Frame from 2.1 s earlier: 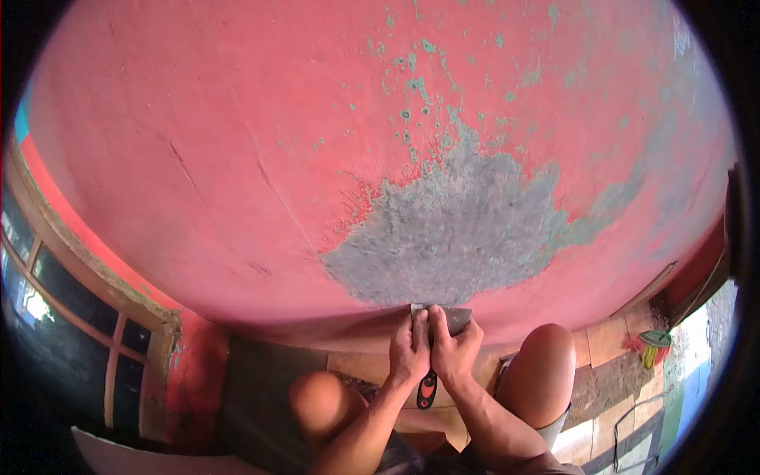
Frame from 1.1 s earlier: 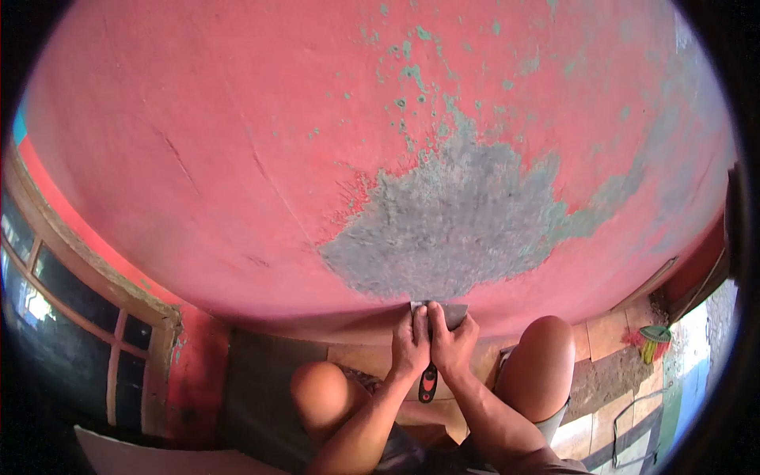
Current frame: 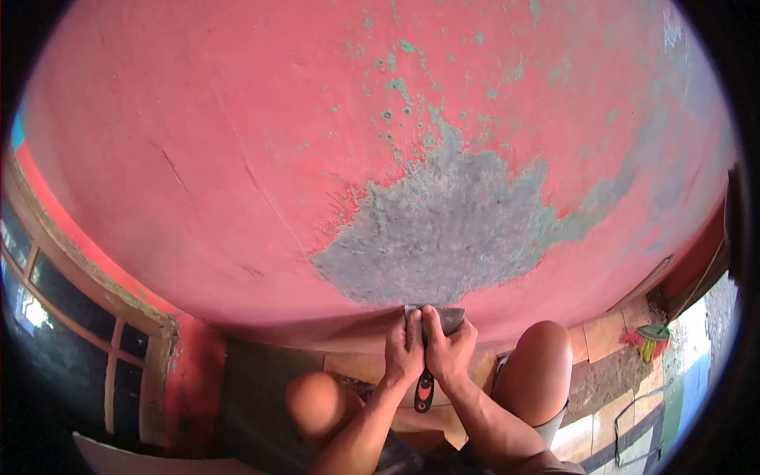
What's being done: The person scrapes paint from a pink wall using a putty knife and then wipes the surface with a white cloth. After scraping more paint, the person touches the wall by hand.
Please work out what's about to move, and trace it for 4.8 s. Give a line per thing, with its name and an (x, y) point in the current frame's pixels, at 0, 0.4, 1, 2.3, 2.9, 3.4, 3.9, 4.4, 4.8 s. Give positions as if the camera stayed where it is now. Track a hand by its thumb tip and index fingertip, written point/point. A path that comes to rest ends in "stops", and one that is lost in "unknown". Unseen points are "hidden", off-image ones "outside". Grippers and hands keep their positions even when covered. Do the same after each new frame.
left hand: (416, 312)/(426, 318) (417, 316)/(424, 320) (415, 315)/(423, 320) (416, 313)/(424, 319) (416, 313)/(423, 319) (418, 309)/(428, 319) (419, 315)/(431, 318) (409, 332)/(417, 327) (414, 334)/(415, 332)
right hand: (432, 308)/(432, 317) (432, 310)/(432, 321) (431, 311)/(431, 319) (432, 309)/(432, 320) (431, 310)/(430, 320) (435, 310)/(435, 323) (433, 309)/(431, 321) (420, 323)/(417, 330) (421, 323)/(417, 328)

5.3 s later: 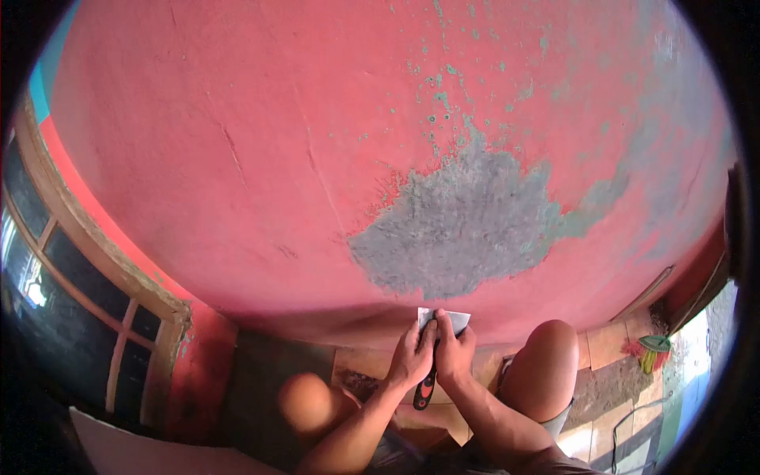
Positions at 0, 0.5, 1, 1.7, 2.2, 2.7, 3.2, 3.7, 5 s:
putty knife with black and orange handle: (435, 349) (435, 338) (450, 323) (432, 344) (434, 341) (434, 337) (434, 342) (437, 335) (436, 336)
left hand: (432, 325)/(433, 321) (430, 311)/(442, 301) (441, 318)/(445, 313) (422, 310)/(431, 314) (427, 314)/(435, 318) (425, 307)/(434, 313) (427, 313)/(435, 322) (430, 310)/(436, 315) (430, 308)/(437, 315)
right hand: (444, 312)/(436, 321) (439, 296)/(436, 307) (452, 308)/(445, 306) (438, 306)/(434, 316) (444, 307)/(436, 319) (445, 304)/(439, 313) (443, 306)/(443, 314) (444, 304)/(444, 311) (445, 299)/(444, 308)

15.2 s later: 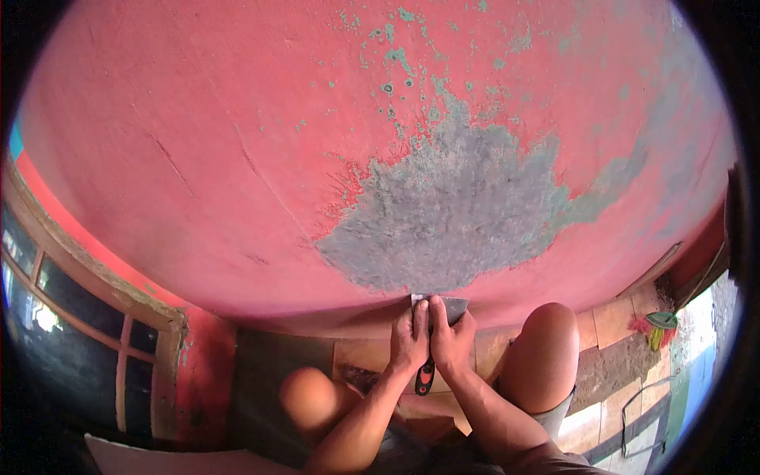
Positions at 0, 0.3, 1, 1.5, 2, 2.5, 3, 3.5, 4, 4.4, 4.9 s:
putty knife with black and orange handle: (430, 335) (431, 335) (429, 338) (430, 335) (432, 330) (427, 339) (429, 361) (458, 350) (463, 353) stops
left hand: (423, 304)/(431, 311) (422, 302)/(431, 311) (420, 305)/(428, 308) (422, 302)/(431, 309) (424, 298)/(433, 309) (395, 306)/(419, 312) (425, 324)/(417, 320) (440, 318)/(398, 284) (460, 345)/(448, 307) (461, 346)/(453, 331) (459, 342)/(457, 328)
right hand: (438, 299)/(434, 307) (437, 297)/(436, 306) (436, 300)/(435, 309) (438, 297)/(437, 305) (441, 295)/(440, 307) (419, 342)/(429, 331) (413, 404)/(424, 384) (439, 384)/(447, 382) (447, 381)/(451, 382) (450, 383)/(453, 382) (443, 386)/(450, 384)

